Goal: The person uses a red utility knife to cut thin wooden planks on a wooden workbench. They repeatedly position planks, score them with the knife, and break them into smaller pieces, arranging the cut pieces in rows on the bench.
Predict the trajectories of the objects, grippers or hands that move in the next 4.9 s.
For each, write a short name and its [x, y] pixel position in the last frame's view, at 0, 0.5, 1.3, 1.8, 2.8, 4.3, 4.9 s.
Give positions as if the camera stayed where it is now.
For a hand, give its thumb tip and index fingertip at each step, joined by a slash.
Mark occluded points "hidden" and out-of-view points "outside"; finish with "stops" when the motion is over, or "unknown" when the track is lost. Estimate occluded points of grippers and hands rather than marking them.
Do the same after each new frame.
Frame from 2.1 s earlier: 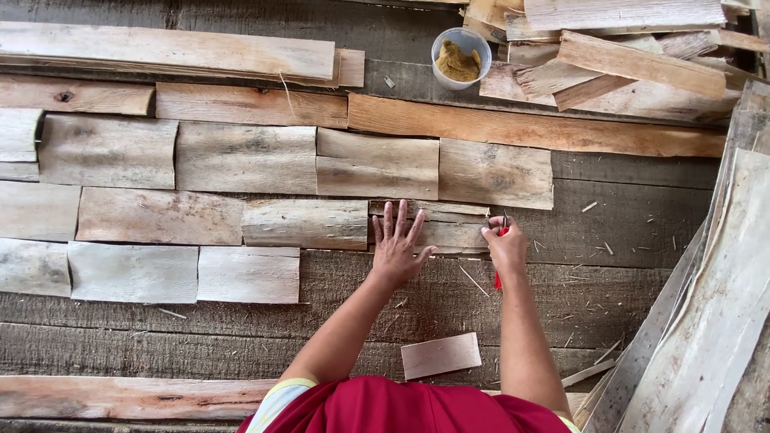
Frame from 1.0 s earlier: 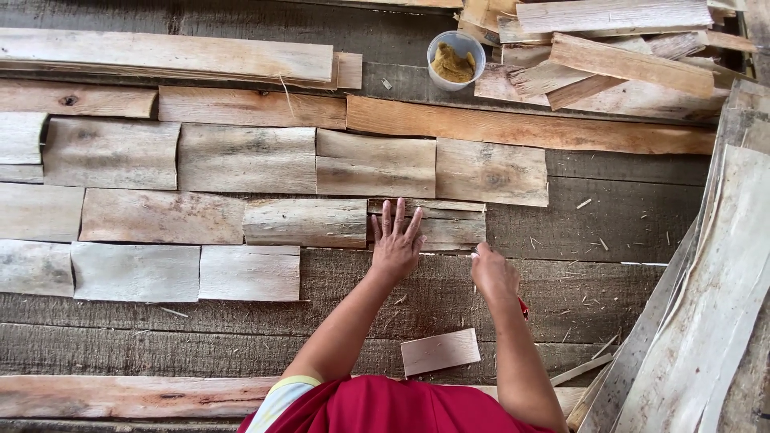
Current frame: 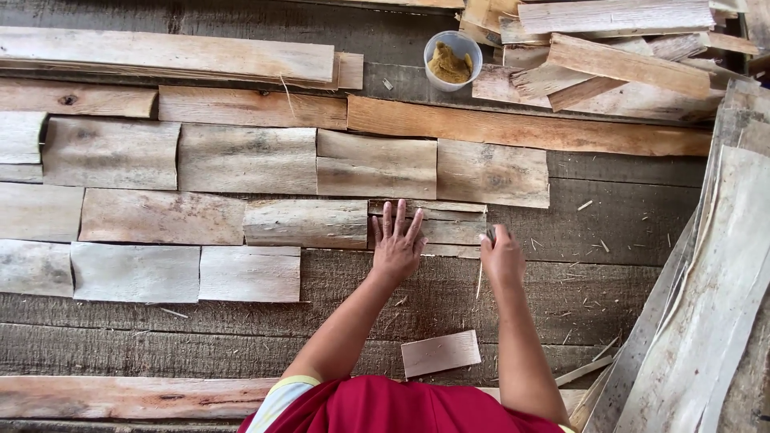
red utility knife: [496, 248] [494, 223] [499, 222] [523, 231] [478, 240] [454, 318] [332, 342]
left hand: [425, 238]/[420, 211] [425, 240]/[418, 209] [425, 238]/[416, 206] [425, 238]/[416, 205] [425, 239]/[417, 206] [419, 340]/[416, 307] [324, 344]/[327, 331]
right hand: [487, 242]/[491, 237] [481, 217]/[489, 215] [488, 218]/[490, 218] [515, 228]/[516, 227] [445, 223]/[447, 208] [437, 300]/[444, 295] [309, 350]/[320, 347]

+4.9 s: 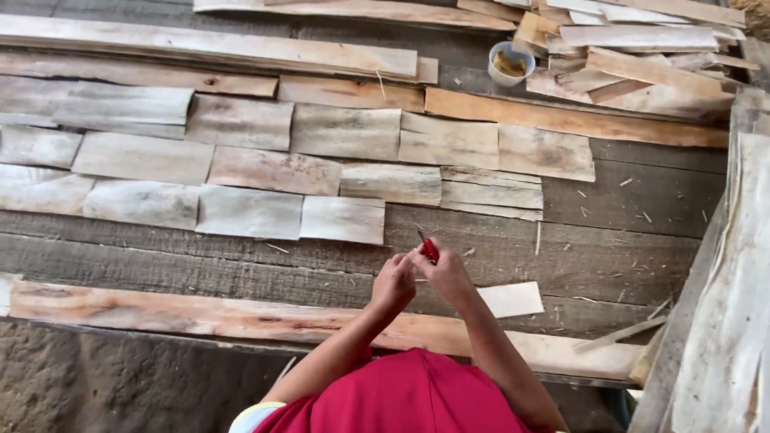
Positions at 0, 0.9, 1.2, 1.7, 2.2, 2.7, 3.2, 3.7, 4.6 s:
red utility knife: [430, 250] [456, 204] [454, 197] [451, 200] [448, 201] [447, 202] [443, 202] [443, 205] [450, 182]
left hand: [410, 270]/[413, 259] [394, 219]/[384, 194] [385, 204]/[373, 184] [387, 204]/[377, 183] [388, 202]/[377, 182] [388, 199]/[377, 180] [389, 196]/[378, 183] [398, 202]/[395, 187] [400, 204]/[395, 187]
right hand: [411, 255]/[417, 256] [437, 208]/[447, 206] [434, 200]/[448, 198] [431, 204]/[442, 204] [430, 207]/[441, 205] [430, 209]/[441, 207] [432, 206]/[440, 202] [433, 208]/[442, 198] [444, 191]/[445, 170]

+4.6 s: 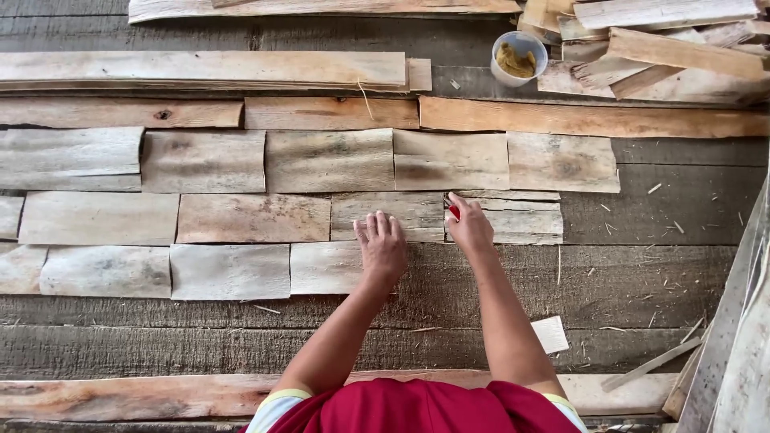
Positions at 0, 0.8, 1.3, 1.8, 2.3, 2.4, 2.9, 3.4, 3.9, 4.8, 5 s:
red utility knife: [455, 212] [423, 241] [423, 249] [423, 249] [423, 248] [422, 248] [422, 246] [422, 248] [423, 248] [424, 249] [427, 253]
left hand: [400, 244]/[393, 222] [391, 244]/[392, 223] [384, 250]/[392, 230] [380, 251]/[393, 228] [380, 249]/[392, 227] [379, 251]/[391, 227] [386, 255]/[392, 226] [392, 255]/[397, 230] [391, 253]/[396, 229] [390, 274]/[400, 240] [394, 298]/[403, 270]
right hand: [449, 223]/[448, 197] [419, 252]/[425, 233] [416, 261]/[428, 236] [416, 262]/[427, 236] [416, 262]/[427, 236] [418, 261]/[427, 236] [417, 261]/[428, 236] [414, 256]/[426, 235] [412, 253]/[427, 235] [418, 254]/[427, 243] [422, 264]/[431, 253]

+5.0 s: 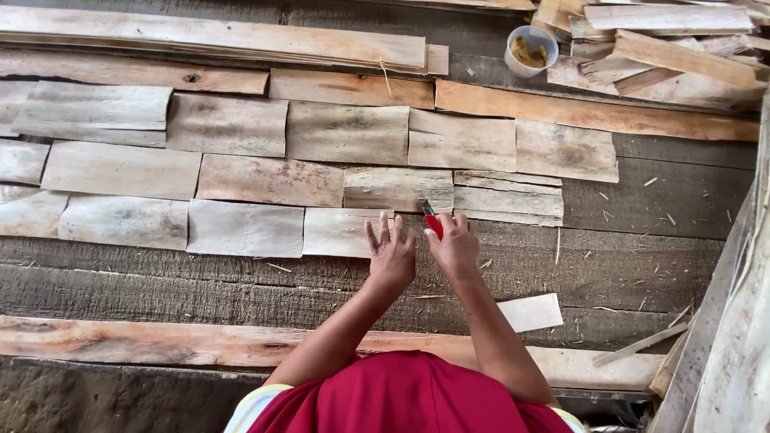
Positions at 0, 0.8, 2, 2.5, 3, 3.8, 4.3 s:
red utility knife: [434, 225] [439, 237] [439, 237] [436, 231] [440, 267] stops
left hand: [403, 260]/[412, 235] [423, 340]/[419, 320] [430, 326]/[416, 308] [427, 332]/[409, 304] [418, 325]/[414, 305] [421, 326]/[413, 306] [422, 319]/[409, 306]
right hand: [431, 232]/[439, 223] [452, 318]/[454, 297] [459, 290]/[459, 271] [444, 259]/[450, 242] [443, 289]/[458, 276] [432, 277]/[438, 263] [438, 273]/[446, 264]

